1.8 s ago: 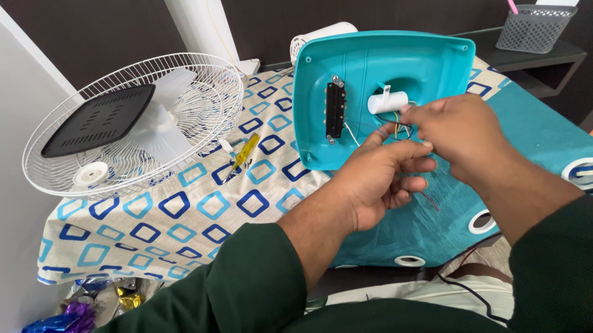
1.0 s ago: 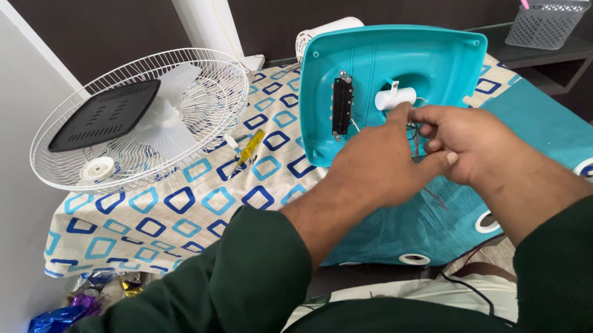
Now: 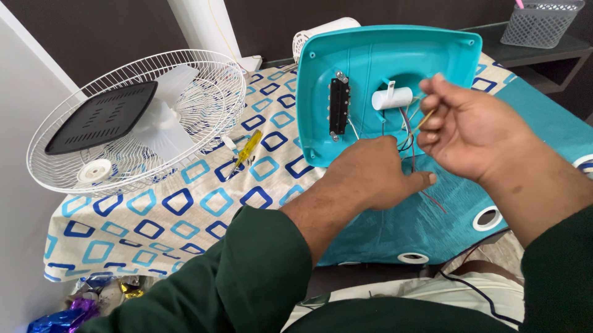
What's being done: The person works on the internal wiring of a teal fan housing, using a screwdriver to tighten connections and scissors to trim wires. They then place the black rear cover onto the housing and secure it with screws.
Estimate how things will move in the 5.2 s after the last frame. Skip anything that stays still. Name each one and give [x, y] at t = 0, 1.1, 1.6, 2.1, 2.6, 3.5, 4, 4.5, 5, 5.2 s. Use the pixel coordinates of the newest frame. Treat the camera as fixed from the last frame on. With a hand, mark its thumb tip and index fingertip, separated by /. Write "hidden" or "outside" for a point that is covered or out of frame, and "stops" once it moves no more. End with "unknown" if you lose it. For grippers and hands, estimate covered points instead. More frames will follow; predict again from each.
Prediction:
yellow wire: [424, 120] hidden [393, 128] [393, 123] [360, 103] [391, 78] [361, 94] [353, 113] stops
left hand: [430, 185]/[384, 175] [404, 128]/[399, 144] [402, 133]/[396, 153] [405, 127]/[404, 152] [380, 103]/[387, 137] [291, 114]/[312, 138] [296, 112]/[311, 138] stops
right hand: [441, 77]/[428, 89] [386, 122]/[381, 116] [395, 108]/[391, 115] [401, 98]/[399, 119] [386, 119]/[381, 114] [383, 96]/[386, 111] [372, 103]/[367, 106] [359, 125]/[367, 130] stops

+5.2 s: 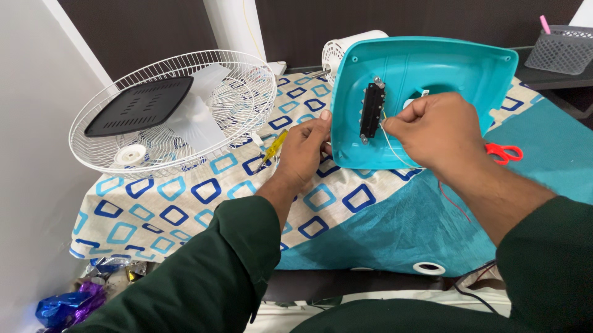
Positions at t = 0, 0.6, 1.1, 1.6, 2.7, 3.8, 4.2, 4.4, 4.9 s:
yellow wire: [385, 115] [382, 113] [382, 111] [381, 112] [381, 109] [407, 139] stops
red wire: [444, 194] [444, 194] [444, 194] [444, 194] [444, 194] [444, 194] [444, 185] [455, 181] [457, 153]
right hand: [387, 127]/[399, 135] [384, 121]/[398, 132] [376, 123]/[386, 104] [380, 122]/[389, 118] [386, 113]/[392, 112] [454, 68]/[464, 71] [449, 172]/[460, 171] [444, 171]/[455, 174] [448, 154]/[453, 139]

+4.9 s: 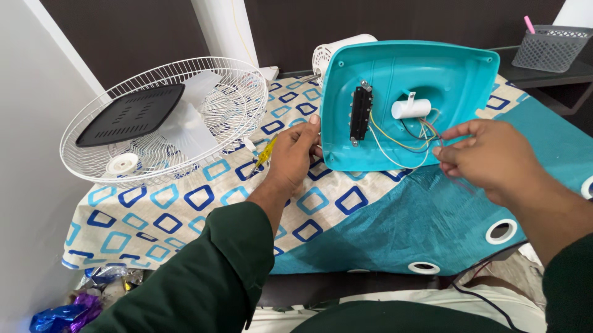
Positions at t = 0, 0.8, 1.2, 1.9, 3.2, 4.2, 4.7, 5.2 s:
red wire: [443, 153] [449, 144] [440, 159] [451, 133] [412, 136] [404, 145] [386, 148] [389, 147]
left hand: [315, 119]/[325, 139] [314, 118]/[325, 140] [315, 117]/[325, 140] [316, 118]/[326, 139] [303, 119]/[303, 114] [383, 142]/[383, 144] [382, 151]/[384, 155] [384, 147]/[386, 160]
right hand: [436, 154]/[441, 139] [439, 127]/[438, 130] [435, 124]/[434, 129] [439, 107]/[441, 93] [442, 110]/[434, 111] [447, 123]/[447, 128] [391, 145]/[387, 151] [391, 143]/[389, 146]

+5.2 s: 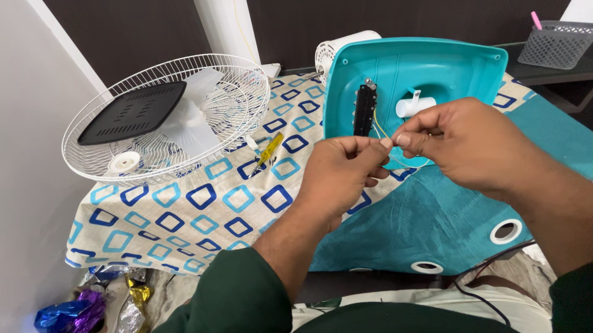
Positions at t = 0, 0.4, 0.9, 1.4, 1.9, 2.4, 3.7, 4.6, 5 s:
red wire: [393, 143] [384, 147] [393, 108] [374, 105] [375, 105] hidden [374, 107] hidden hidden
left hand: [386, 144]/[389, 156] [382, 142]/[378, 152] [313, 106]/[312, 109] [311, 124]/[312, 123] [318, 129]/[311, 120] stops
right hand: [393, 139]/[391, 142] [383, 153]/[392, 147] [400, 115]/[406, 114] [383, 114]/[390, 117] [380, 112]/[392, 122] [377, 112]/[385, 123] [381, 111]/[384, 118] [377, 114]/[381, 95] [374, 117]/[380, 104]

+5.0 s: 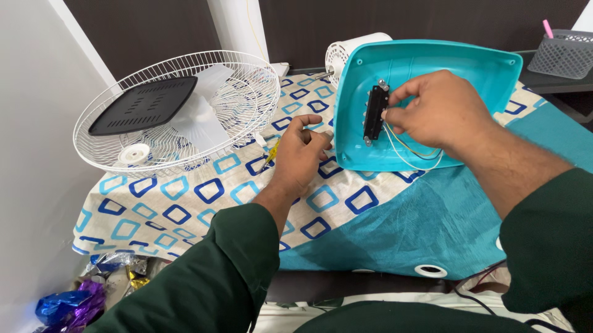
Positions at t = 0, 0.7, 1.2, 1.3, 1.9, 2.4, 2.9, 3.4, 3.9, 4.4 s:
yellow wire: [404, 144] [404, 144] [404, 144] [404, 144] [404, 144] [404, 144] [404, 144] [404, 144] [404, 144] [396, 134]
left hand: [329, 133]/[321, 120] [330, 134]/[320, 120] [329, 134]/[320, 120] [329, 135]/[320, 120] [329, 135]/[319, 121] [328, 136]/[322, 121] [343, 137]/[342, 135] stops
right hand: [387, 120]/[393, 107] [387, 115]/[392, 100] [391, 114]/[399, 110] [393, 114]/[403, 109] [394, 116]/[400, 110] [393, 114]/[396, 111] [424, 149]/[443, 124] [410, 160]/[411, 154] [406, 175]/[412, 143] [412, 149]/[419, 141]

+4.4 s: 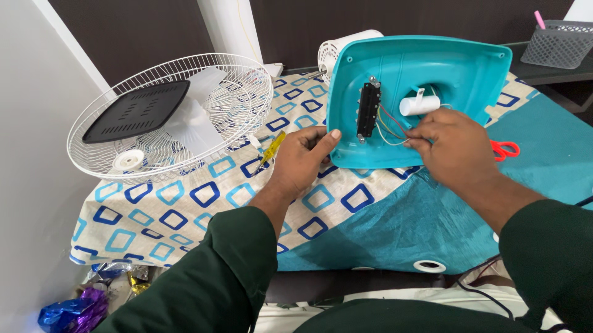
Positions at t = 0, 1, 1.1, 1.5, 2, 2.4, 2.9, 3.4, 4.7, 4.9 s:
black vented cover: [137, 111] [137, 111] [137, 111] [137, 111] [137, 111] [134, 106] [111, 19] [231, 36] [425, 99] [427, 98]
left hand: [338, 133]/[340, 136] [338, 135]/[339, 137] [337, 136]/[337, 136] [325, 126]/[312, 111] [232, 135]/[221, 128] [162, 140]/[154, 124] [57, 60]/[50, 53] [149, 98]/[158, 88] [341, 107]/[332, 104] [344, 106]/[333, 104]
right hand: [407, 145]/[413, 136] [407, 157]/[410, 140] [410, 155]/[418, 135] [398, 168]/[410, 164] [324, 182]/[336, 175] [308, 216]/[298, 191] [315, 223]/[303, 200] [377, 124]/[368, 100] [481, 119]/[508, 104] [477, 118]/[508, 101]

